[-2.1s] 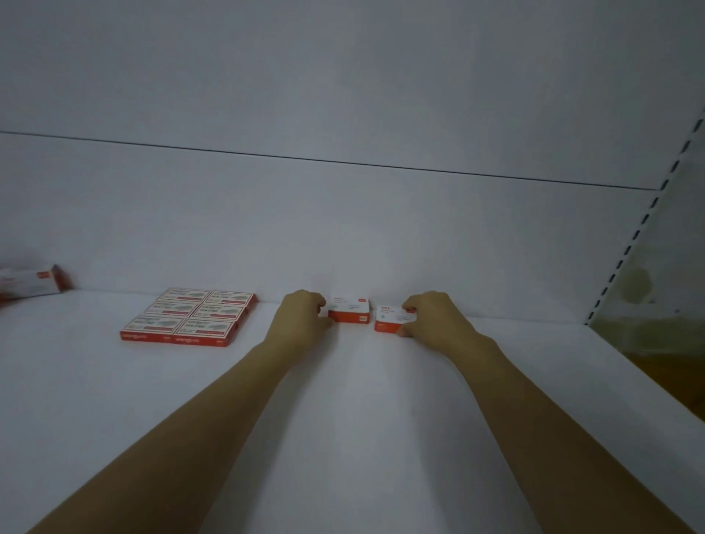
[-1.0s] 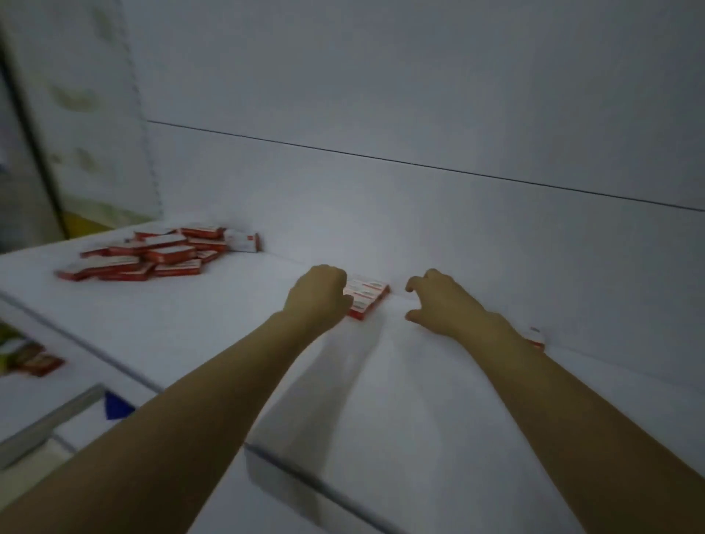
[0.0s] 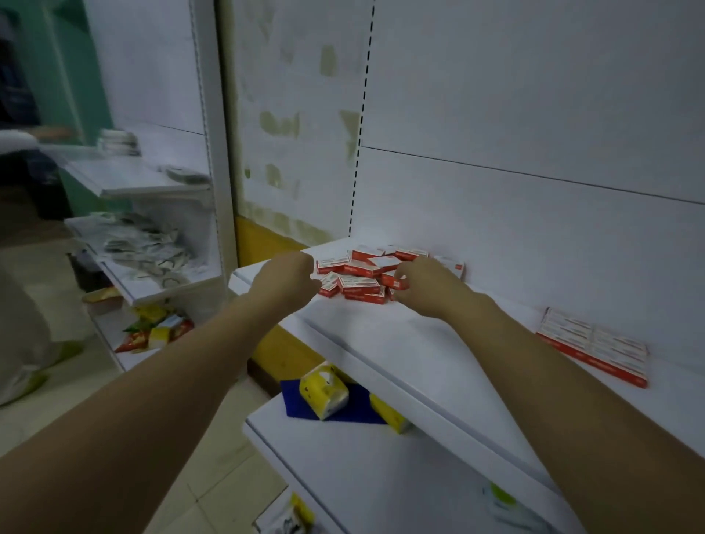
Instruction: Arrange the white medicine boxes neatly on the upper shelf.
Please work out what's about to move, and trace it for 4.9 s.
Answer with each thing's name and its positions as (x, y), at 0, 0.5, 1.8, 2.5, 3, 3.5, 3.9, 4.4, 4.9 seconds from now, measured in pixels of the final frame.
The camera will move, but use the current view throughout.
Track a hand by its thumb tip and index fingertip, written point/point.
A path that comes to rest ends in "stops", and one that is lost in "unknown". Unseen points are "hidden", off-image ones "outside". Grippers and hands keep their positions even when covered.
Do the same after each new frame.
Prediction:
small white and red medicine box: hidden (364, 250) (528, 300) hidden hidden hidden outside outside outside
left hand: (321, 276)/(311, 268) (322, 244)/(316, 244) (478, 276)/(484, 268) outside unknown
right hand: (392, 288)/(393, 276) (369, 251)/(378, 234) (517, 309)/(556, 286) unknown

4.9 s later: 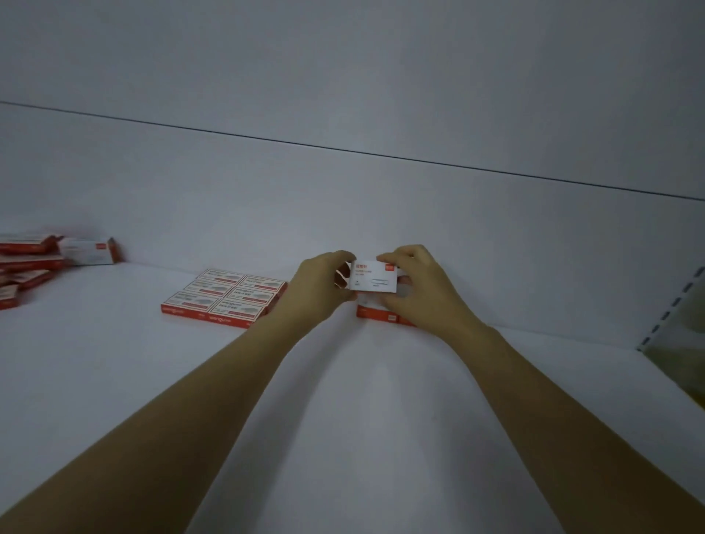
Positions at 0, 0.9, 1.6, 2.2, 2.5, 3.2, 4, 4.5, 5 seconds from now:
small white and red medicine box: (373, 276) (388, 278) (389, 295) (381, 287) (389, 296) (392, 277) (376, 321) stops
left hand: (355, 293)/(355, 257) (370, 273)/(371, 289) (382, 327)/(385, 302) (369, 314)/(369, 277) (382, 313)/(386, 272) (375, 291)/(371, 252) (365, 335)/(364, 298) (362, 333)/(360, 310) (368, 329)/(359, 320)
right hand: (380, 293)/(379, 255) (407, 274)/(401, 289) (396, 284)/(395, 264) (390, 303)/(393, 261) (391, 320)/(396, 288) (403, 294)/(412, 259) (384, 340)/(388, 306) (384, 342)/(391, 310) (384, 335)/(391, 309)

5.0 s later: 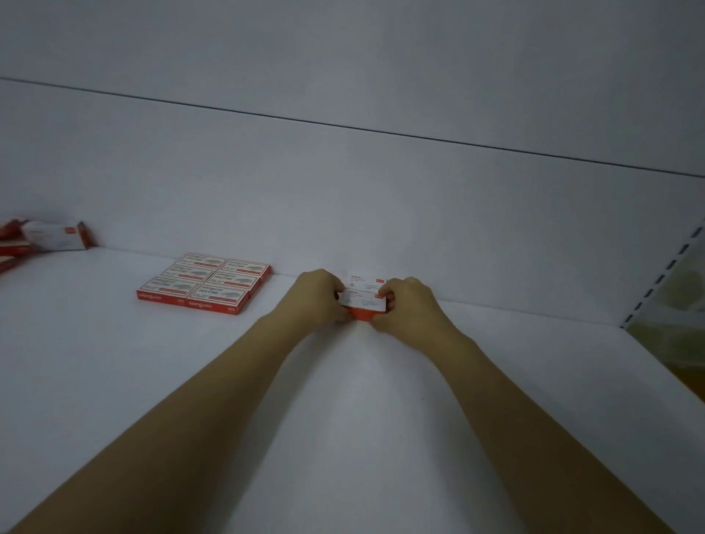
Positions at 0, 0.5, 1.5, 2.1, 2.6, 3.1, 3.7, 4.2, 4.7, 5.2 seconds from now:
small white and red medicine box: hidden hidden outside outside outside outside (176, 318) outside (678, 435) (486, 286)
left hand: (353, 312)/(344, 303) (272, 283)/(259, 279) outside outside outside outside (166, 335)/(214, 296) outside/(645, 493) (674, 459)/(699, 400) (481, 302)/(496, 268)
right hand: (370, 318)/(377, 291) (353, 295)/(362, 268) outside (5, 208)/(11, 192) (22, 210)/(38, 199) (63, 241)/(86, 230) (313, 392)/(344, 368) outside outside (561, 336)/(579, 304)

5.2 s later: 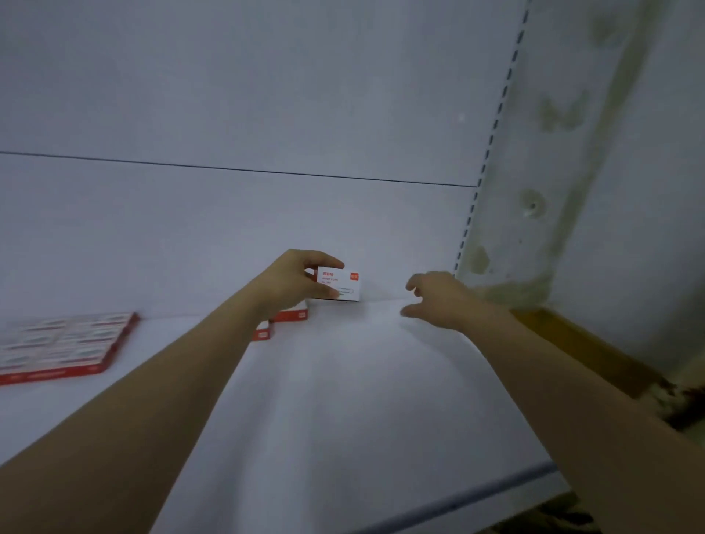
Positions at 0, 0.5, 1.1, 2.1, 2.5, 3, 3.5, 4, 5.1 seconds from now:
small white and red medicine box: (338, 284) (278, 295) (284, 284) (292, 300) (286, 295) (290, 287) (296, 299) (295, 272) (288, 288)
left hand: (337, 297)/(344, 269) (275, 311)/(276, 283) (272, 305)/(271, 259) (288, 298)/(278, 324) (282, 324)/(278, 294) (286, 313)/(272, 280) (305, 318)/(299, 276) (272, 283)/(271, 256) (276, 308)/(263, 268)
right hand: (398, 309)/(406, 283) (289, 313)/(281, 275) (298, 294)/(296, 262) (307, 283)/(302, 305) (291, 309)/(280, 267) (292, 301)/(297, 268) (290, 330)/(289, 297) (301, 286)/(318, 257) (297, 305)/(300, 269)

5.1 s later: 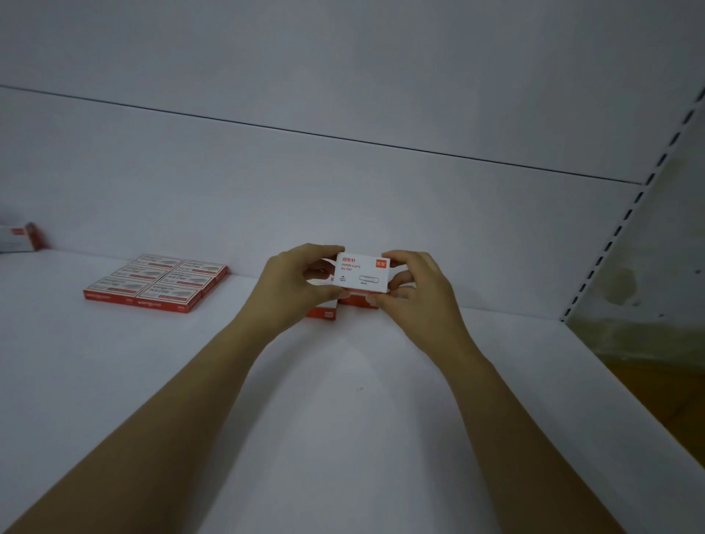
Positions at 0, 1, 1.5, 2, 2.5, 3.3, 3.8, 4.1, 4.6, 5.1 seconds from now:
small white and red medicine box: (362, 272) (365, 312) (359, 308) (360, 308) (353, 312) stops
small white and red medicine box: (15, 238) (15, 238) (15, 238) (15, 238) (15, 238) (15, 238) (15, 238) (18, 240) (42, 248) (101, 257)
left hand: (347, 291)/(343, 246) (308, 314)/(295, 279) (304, 311)/(304, 300) (309, 308)/(291, 308) (179, 296)/(171, 285) outside outside outside outside outside
right hand: (369, 293)/(380, 254) (374, 323)/(377, 295) (370, 316)/(376, 294) (368, 316)/(371, 296) (282, 294)/(292, 267) outside outside outside/(3, 223) (15, 229)/(27, 226) (66, 237)/(86, 235)

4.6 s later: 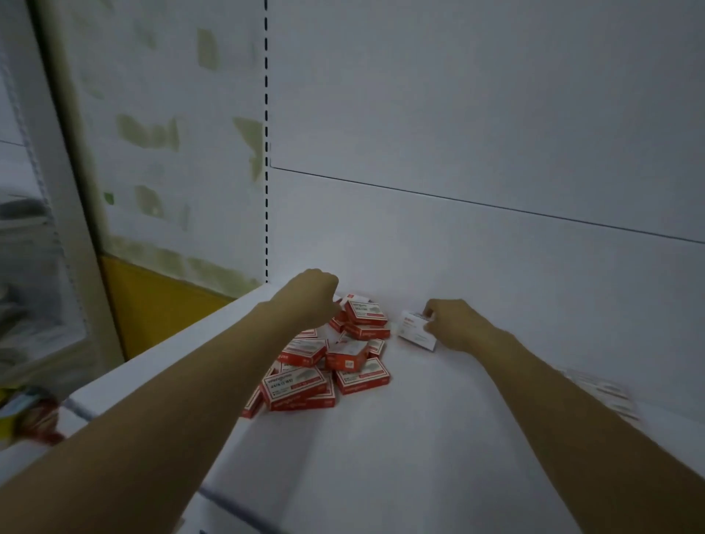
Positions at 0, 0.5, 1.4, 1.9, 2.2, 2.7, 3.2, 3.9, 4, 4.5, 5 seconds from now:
small white and red medicine box: (418, 330) (562, 380) hidden hidden outside outside outside outside outside outside outside
left hand: (340, 298)/(331, 288) (456, 331)/(445, 314) outside outside outside outside outside outside outside outside outside
right hand: (431, 322)/(426, 315) (593, 374)/(575, 363) unknown

